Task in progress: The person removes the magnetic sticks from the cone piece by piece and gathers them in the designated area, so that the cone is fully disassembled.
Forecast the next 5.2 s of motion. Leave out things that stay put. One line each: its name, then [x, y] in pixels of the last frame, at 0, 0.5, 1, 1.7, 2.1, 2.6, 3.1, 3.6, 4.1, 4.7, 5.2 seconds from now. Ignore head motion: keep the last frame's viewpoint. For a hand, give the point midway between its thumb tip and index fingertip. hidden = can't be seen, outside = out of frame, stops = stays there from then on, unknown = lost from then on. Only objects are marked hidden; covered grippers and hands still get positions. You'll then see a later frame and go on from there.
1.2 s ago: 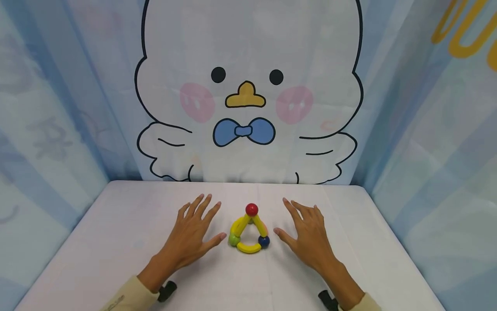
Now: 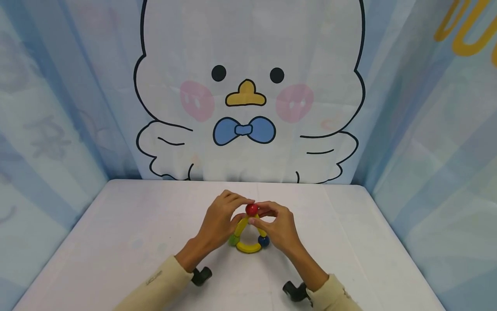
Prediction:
red magnetic ball: [252, 210] [252, 210] [252, 210] [246, 206] [235, 202] [213, 205] [189, 208] [173, 210] stops
left hand: [251, 208] [253, 208] [252, 209] [248, 207] [238, 203] [216, 206] [191, 209] [176, 210] [175, 212] [177, 210] [214, 214]

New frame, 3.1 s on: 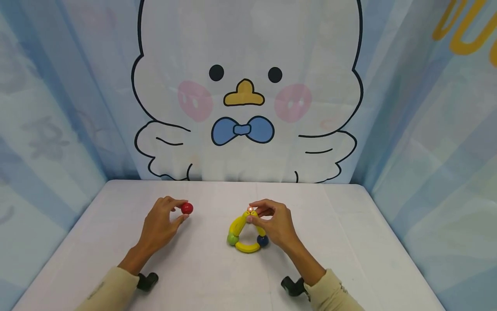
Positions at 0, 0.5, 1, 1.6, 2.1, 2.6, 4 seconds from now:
red magnetic ball: [187, 208] [171, 210] stops
left hand: [189, 209] [174, 210] [173, 212] [176, 210] [213, 214] [245, 216] [236, 215]

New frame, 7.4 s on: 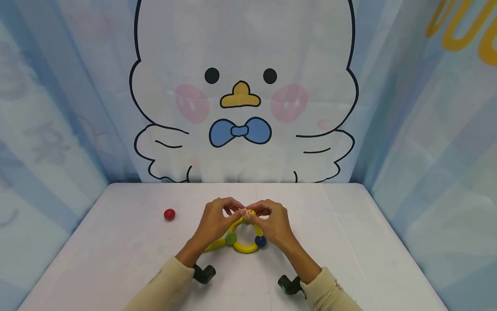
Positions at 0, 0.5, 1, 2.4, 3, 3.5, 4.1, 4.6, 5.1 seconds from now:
straight pink magnetic stick: [245, 213] [244, 214] [244, 220] [248, 232] stops
straight yellow magnetic stick: [257, 226] [258, 227] [257, 226] [260, 226] [265, 226] [272, 229] [280, 237] [280, 241] [280, 242]
left hand: [246, 209] [247, 212] [246, 219] [249, 241] stops
right hand: [247, 211] [250, 210] [251, 212] [255, 213] [266, 214] [279, 219] [290, 232] [290, 239] [287, 238]

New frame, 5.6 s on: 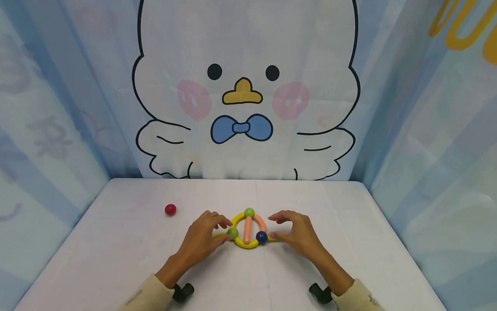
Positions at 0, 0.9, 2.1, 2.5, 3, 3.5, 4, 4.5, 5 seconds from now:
straight yellow magnetic stick: [217, 237] [215, 238] [203, 236] [183, 233] [163, 228] [159, 228] stops
left hand: [233, 231] [220, 237] [208, 237] [188, 233] [169, 228] [166, 229] [178, 224] [220, 225] [247, 233]
right hand: [270, 226] [234, 231] [232, 231] [232, 232] [232, 232] [232, 232] [233, 226] [246, 208] [249, 206]

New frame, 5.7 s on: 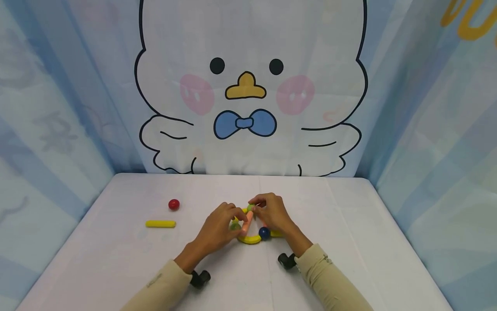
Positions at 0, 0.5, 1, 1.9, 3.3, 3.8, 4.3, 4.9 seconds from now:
straight pink magnetic stick: [246, 225] [239, 215] [237, 214] [213, 225] [158, 240] stops
left hand: [247, 226] [234, 218] [234, 216] [210, 224] [156, 237] [158, 236] [193, 227] [241, 228]
right hand: [252, 204] [252, 205] [252, 205] [252, 205] [252, 205] [252, 205] [256, 204] [269, 219]

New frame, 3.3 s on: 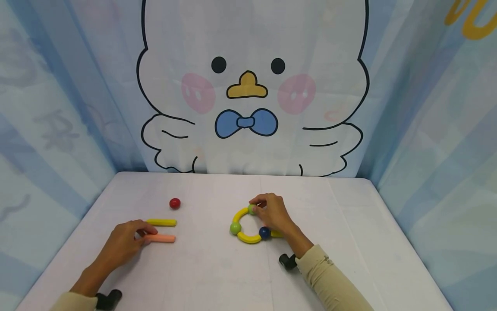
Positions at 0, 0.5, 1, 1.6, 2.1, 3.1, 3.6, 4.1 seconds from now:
straight yellow magnetic stick: [277, 234] [277, 234] [277, 234] [277, 234] [282, 232] [281, 233] [289, 231] [309, 225]
left hand: [157, 236] [159, 235] [194, 226] [242, 227] [264, 232] stops
right hand: [253, 204] [253, 204] [257, 203] [270, 218] [275, 231] [275, 233] [283, 231] [302, 224]

